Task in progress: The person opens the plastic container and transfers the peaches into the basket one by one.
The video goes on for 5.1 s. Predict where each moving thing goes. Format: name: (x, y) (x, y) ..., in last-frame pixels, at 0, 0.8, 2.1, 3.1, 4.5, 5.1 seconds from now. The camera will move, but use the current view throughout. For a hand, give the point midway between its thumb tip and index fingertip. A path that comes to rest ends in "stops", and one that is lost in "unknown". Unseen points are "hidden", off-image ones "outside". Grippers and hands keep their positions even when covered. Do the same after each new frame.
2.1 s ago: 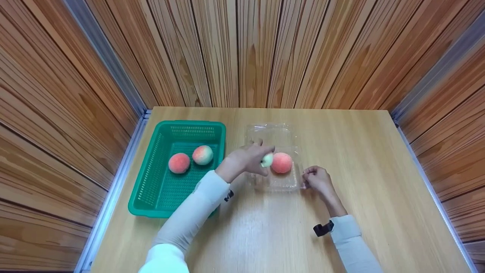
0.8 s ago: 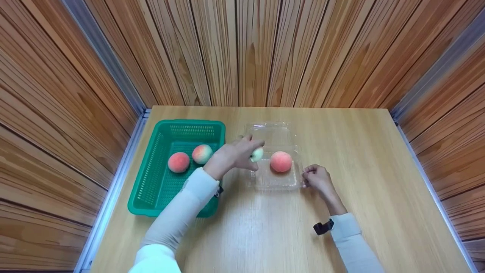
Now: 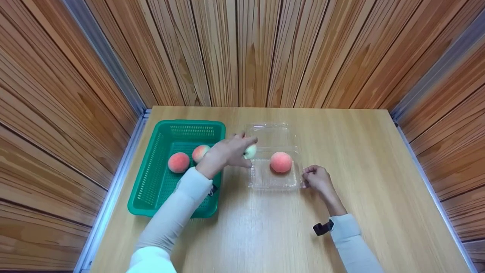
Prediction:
pale green peach: (247, 150) (239, 147) (227, 145) (216, 141) (206, 139) (201, 138)
left hand: (259, 153) (250, 151) (238, 149) (227, 146) (216, 144) (212, 139)

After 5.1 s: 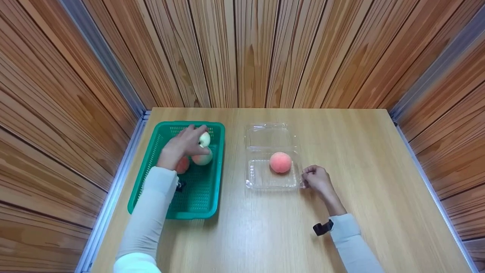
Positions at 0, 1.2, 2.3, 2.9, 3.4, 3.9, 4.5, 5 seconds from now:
pale green peach: (201, 139) (192, 138) (188, 139) stops
left hand: (212, 140) (204, 139) (199, 139) stops

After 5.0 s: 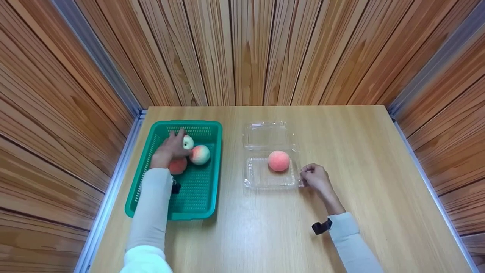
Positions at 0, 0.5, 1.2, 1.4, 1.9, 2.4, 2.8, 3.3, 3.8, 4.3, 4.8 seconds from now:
left hand: (192, 140) (193, 142) (194, 144) (193, 145) (193, 145) (193, 144) (194, 143) (193, 141) (192, 139) (196, 135) (204, 132)

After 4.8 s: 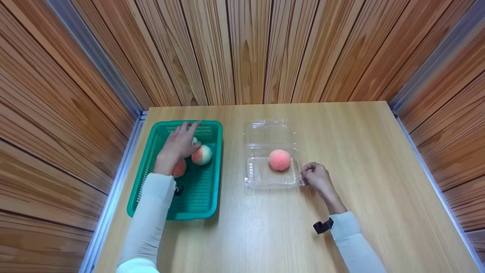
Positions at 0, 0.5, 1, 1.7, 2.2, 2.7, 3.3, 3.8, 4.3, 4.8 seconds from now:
left hand: (204, 132) (215, 130) (224, 131) (233, 130) (239, 130) (246, 129) (254, 130) (261, 131) (267, 133) (271, 134)

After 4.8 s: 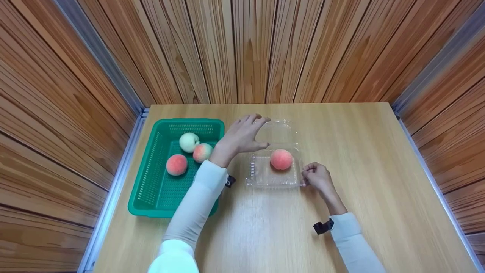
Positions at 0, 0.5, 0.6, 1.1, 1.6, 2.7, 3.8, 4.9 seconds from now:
left hand: (273, 133) (278, 134) (279, 134) (282, 137) (285, 141) (289, 150) (292, 156) (294, 159)

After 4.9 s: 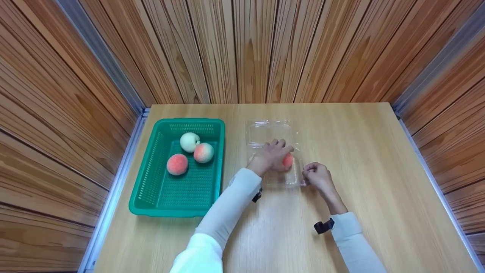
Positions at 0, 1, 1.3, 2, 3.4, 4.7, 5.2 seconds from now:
left hand: (294, 159) (292, 166) (292, 167) (290, 170) stops

